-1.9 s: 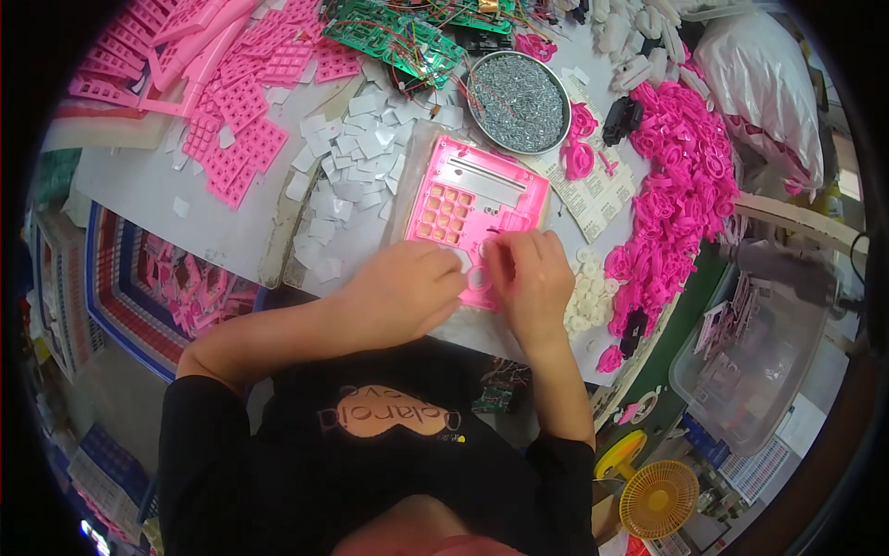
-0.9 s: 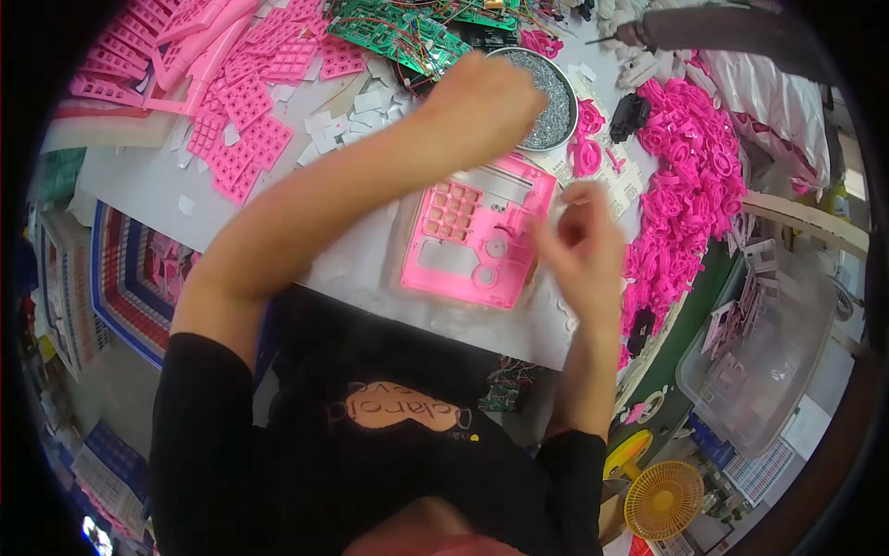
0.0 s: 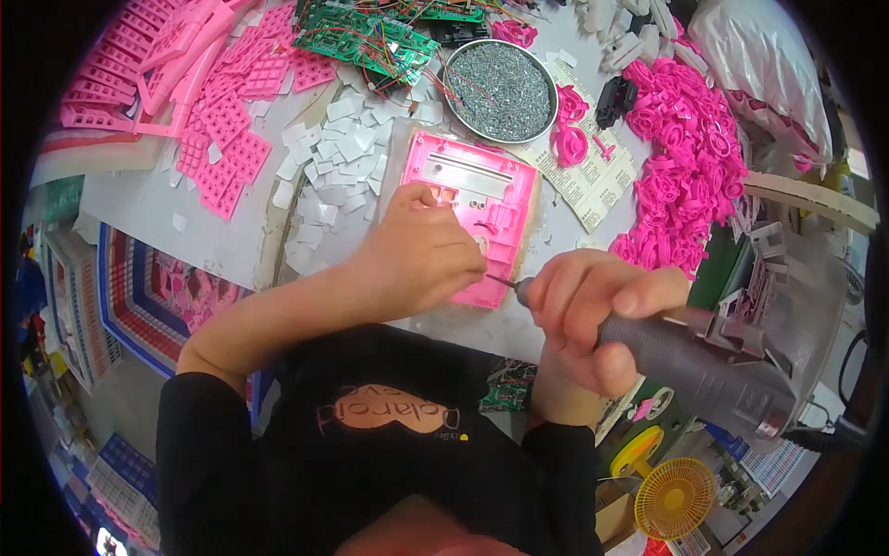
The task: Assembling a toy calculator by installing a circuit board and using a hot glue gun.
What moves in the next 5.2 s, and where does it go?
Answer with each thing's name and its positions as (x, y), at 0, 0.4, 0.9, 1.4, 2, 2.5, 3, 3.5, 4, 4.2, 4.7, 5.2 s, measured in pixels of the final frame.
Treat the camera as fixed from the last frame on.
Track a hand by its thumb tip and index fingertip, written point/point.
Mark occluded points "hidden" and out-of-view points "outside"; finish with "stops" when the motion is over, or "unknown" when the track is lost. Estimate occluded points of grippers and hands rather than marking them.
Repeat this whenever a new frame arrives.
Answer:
grey electric screwdriver: (681, 361) (655, 356) (587, 316) (713, 292) (728, 256) (765, 288) (834, 123) stops
brown-backed green circuit board with wires: (386, 49) (386, 49) (386, 49) (386, 49) (385, 37) outside (397, 107) (384, 168) (376, 188) (347, 188) (350, 188) (397, 340)
left hand: (466, 279)/(474, 271) (470, 276)/(474, 259) (453, 269)/(458, 259) (420, 214)/(424, 192) (365, 19)/(350, 13) outside (373, 142)/(401, 107) (364, 187)/(385, 143) (342, 205)/(391, 155) (314, 197)/(349, 146) (321, 189)/(352, 146) (384, 354)/(412, 347)
right hand: (604, 377)/(630, 297) (567, 347)/(593, 287) (490, 272)/(517, 250) (635, 261)/(649, 208) (663, 224)/(680, 186) (709, 269)/(740, 234) (446, 136)/(422, 109) (471, 161)/(464, 163) (436, 184)/(434, 191) (452, 205)/(451, 211) (612, 257)/(610, 223) (572, 365)/(577, 330)

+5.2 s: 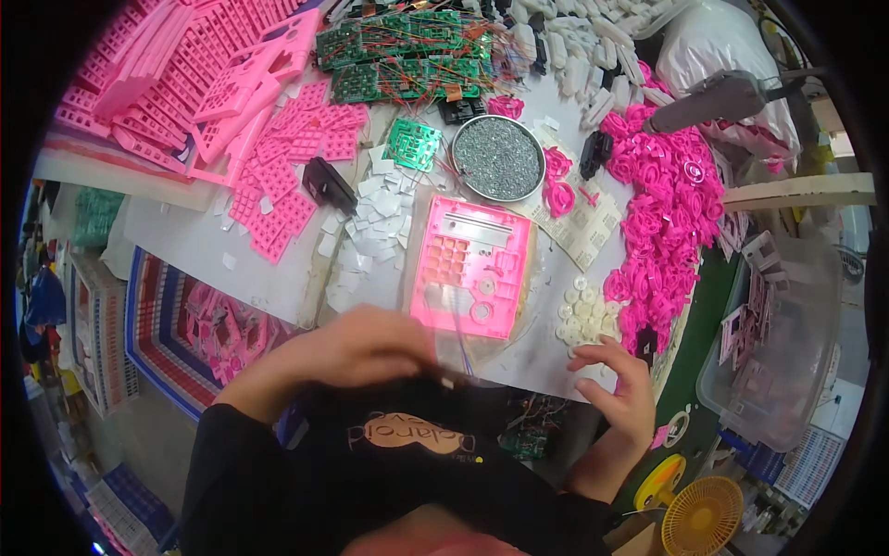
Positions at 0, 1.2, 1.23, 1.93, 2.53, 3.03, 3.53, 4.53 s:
brown-backed green circuit board with wires: (424, 364) (343, 350) (344, 347) (279, 291) (278, 293) (282, 297) (296, 292) (437, 351)
pink keypad button sheet: hidden (357, 130) (365, 134) (503, 276) (449, 260) (462, 266) (455, 261) (442, 259)
left hand: (413, 370)/(437, 364) (345, 361)/(351, 350) (343, 359)/(348, 350) (271, 295)/(289, 277) (268, 299)/(283, 279) (273, 306)/(290, 285) (285, 302)/(301, 282) (421, 360)/(434, 355)
right hand: (578, 387)/(579, 354) (372, 126)/(371, 122) (383, 120)/(383, 120) (515, 266)/(520, 274) (463, 259)/(447, 238) (480, 264)/(482, 253) (471, 247)/(478, 235) (555, 376)/(406, 312)

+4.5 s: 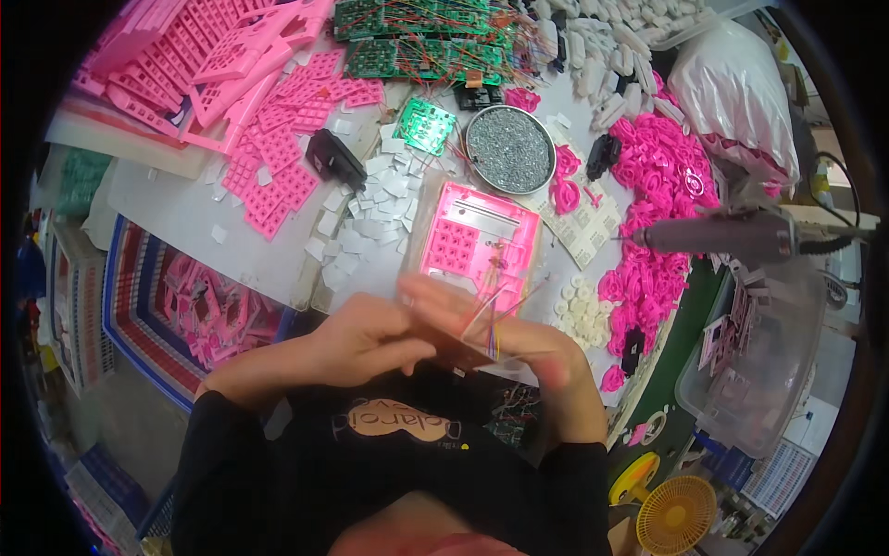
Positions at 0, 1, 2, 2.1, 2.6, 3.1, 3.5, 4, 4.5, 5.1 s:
grey electric screwdriver: (715, 236) (715, 236) (715, 236) (715, 236) (715, 236) (715, 236) (715, 236) (715, 236) (668, 213) (648, 296)
brown-backed green circuit board with wires: (447, 343) (452, 330) (463, 255) (463, 251) (455, 242) stops
left hand: (422, 349)/(435, 345) (422, 326)/(449, 328) (423, 357)/(441, 322) (413, 368)/(431, 331) (434, 306)/(445, 271) (431, 312)/(445, 271) (500, 151)/(498, 146) (506, 132)/(499, 126) (465, 272)/(471, 263) (479, 276)/(478, 267)
right hand: (569, 371)/(410, 300) (511, 366)/(497, 315) (471, 250)/(462, 229) (467, 244)/(459, 225) (466, 238)/(481, 193) (451, 300)/(458, 251) (455, 289)/(459, 249) (588, 240)/(591, 217) (597, 209)/(609, 152) (579, 296)/(595, 251)

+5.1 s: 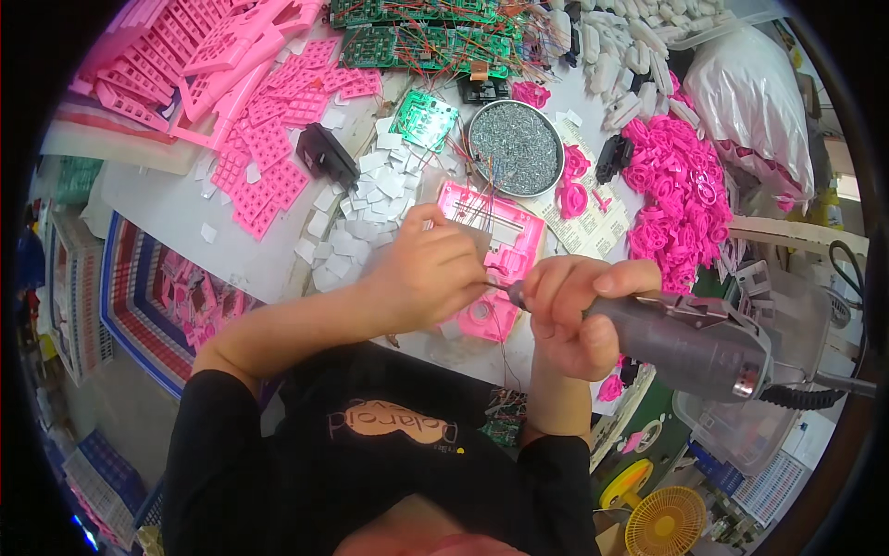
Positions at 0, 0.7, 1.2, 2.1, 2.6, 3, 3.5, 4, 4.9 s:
grey electric screwdriver: (660, 334) (647, 294) (615, 271) (608, 332) (584, 320) (560, 317) (604, 306) (555, 244) (776, 183)
left hand: (480, 286)/(480, 277) (521, 114)/(515, 108) (488, 205)/(474, 203) (449, 291)/(446, 285) (422, 265)/(408, 266) (432, 286)/(427, 283) (438, 284)/(431, 270) (439, 341)/(442, 325) (443, 285)/(445, 279)
right hand: (587, 333)/(609, 282) (569, 270)/(586, 229) (526, 243)/(547, 222) (511, 326)/(532, 284) (481, 305)/(507, 280) (456, 299)/(484, 277) (484, 290)/(509, 258) (433, 221)/(462, 213) (466, 285)/(466, 272)

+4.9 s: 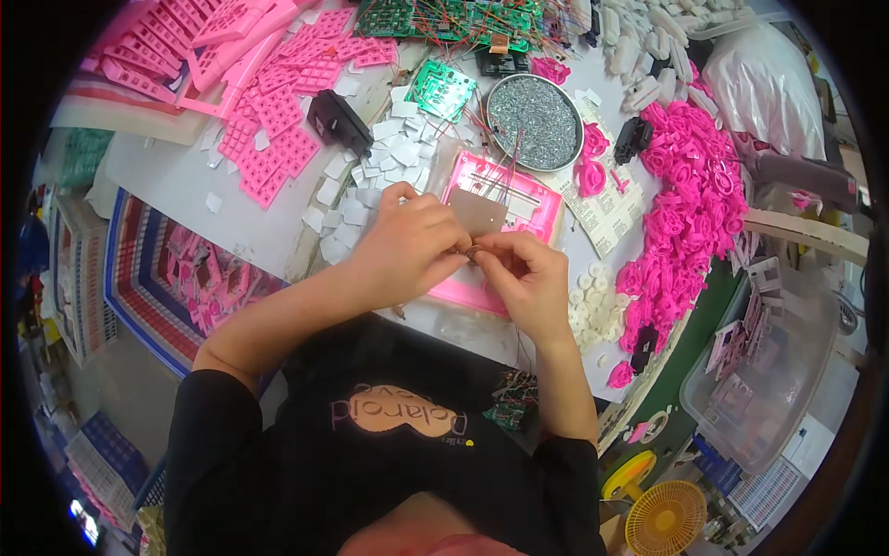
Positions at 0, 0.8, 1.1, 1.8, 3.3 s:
left hand: (456, 258)/(458, 252) (447, 264)/(452, 255) (445, 263)/(452, 256) (449, 272)/(447, 266) (410, 301)/(414, 264)
right hand: (479, 258)/(480, 245) (476, 261)/(479, 242) (473, 264)/(477, 243) (478, 260)/(482, 248) (460, 299)/(454, 269)

